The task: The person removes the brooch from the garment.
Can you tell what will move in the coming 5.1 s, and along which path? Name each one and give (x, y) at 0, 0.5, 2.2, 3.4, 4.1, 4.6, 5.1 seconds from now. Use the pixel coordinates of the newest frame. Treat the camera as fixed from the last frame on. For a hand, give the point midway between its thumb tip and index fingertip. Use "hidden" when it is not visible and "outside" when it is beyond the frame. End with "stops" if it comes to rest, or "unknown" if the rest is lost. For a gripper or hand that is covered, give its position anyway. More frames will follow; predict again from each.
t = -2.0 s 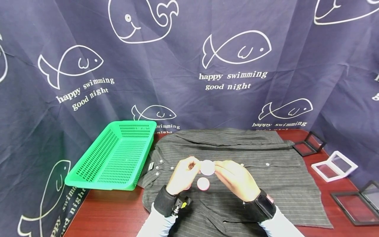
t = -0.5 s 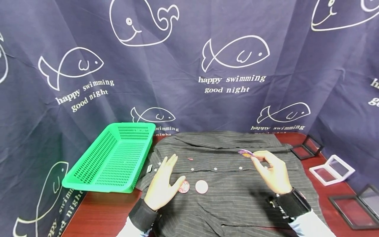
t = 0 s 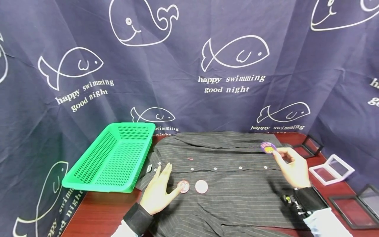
purple and yellow round brooch: (268, 147) (286, 146) hidden hidden (303, 152) stops
left hand: (180, 177) (176, 187) (177, 195) stops
right hand: (279, 153) (295, 152) unknown

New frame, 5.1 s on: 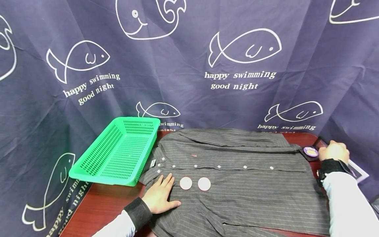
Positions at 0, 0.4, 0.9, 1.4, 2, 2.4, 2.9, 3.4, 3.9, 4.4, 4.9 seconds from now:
small black hinged display case: (313, 150) (314, 151) (315, 153) (316, 154) (315, 156) (314, 156) (313, 157) (313, 157) (313, 157) (317, 159) (317, 159)
right hand: (334, 148) (340, 155) (340, 155) (338, 154) (332, 159) unknown

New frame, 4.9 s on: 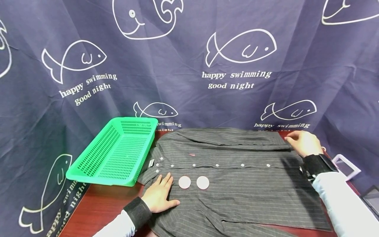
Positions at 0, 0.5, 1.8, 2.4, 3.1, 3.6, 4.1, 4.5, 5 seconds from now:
right hand: (290, 138) (257, 140) (203, 175) (197, 180) (195, 183) stops

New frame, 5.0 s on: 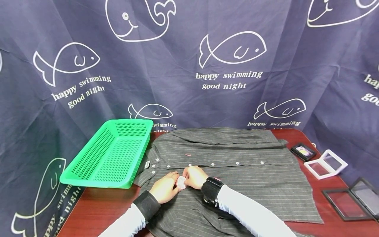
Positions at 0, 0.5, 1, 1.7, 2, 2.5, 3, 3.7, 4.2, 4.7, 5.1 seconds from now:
red and white round brooch: (181, 182) (181, 182) (180, 181) (179, 183) (179, 184) (181, 185) (182, 187) (182, 189) (182, 191) stops
left hand: (183, 183) (183, 183) (184, 183) (184, 182) (184, 183) (185, 186) (185, 187) (185, 189) stops
right hand: (189, 181) (188, 179) (185, 179) (185, 183) (186, 184) (188, 186) (189, 188) (187, 191) stops

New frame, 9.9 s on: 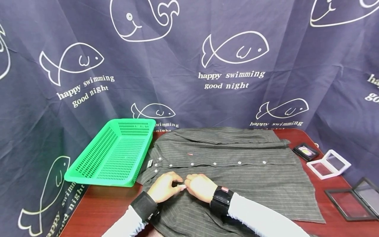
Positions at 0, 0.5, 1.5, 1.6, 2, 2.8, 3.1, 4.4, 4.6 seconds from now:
red and white round brooch: (182, 187) (182, 184) (183, 183) (183, 183) (183, 183) (184, 186) (185, 186) (191, 177) (195, 172)
right hand: (192, 189) (191, 187) (192, 184) (192, 184) (192, 184) (192, 185) (193, 185) (201, 177) (205, 173)

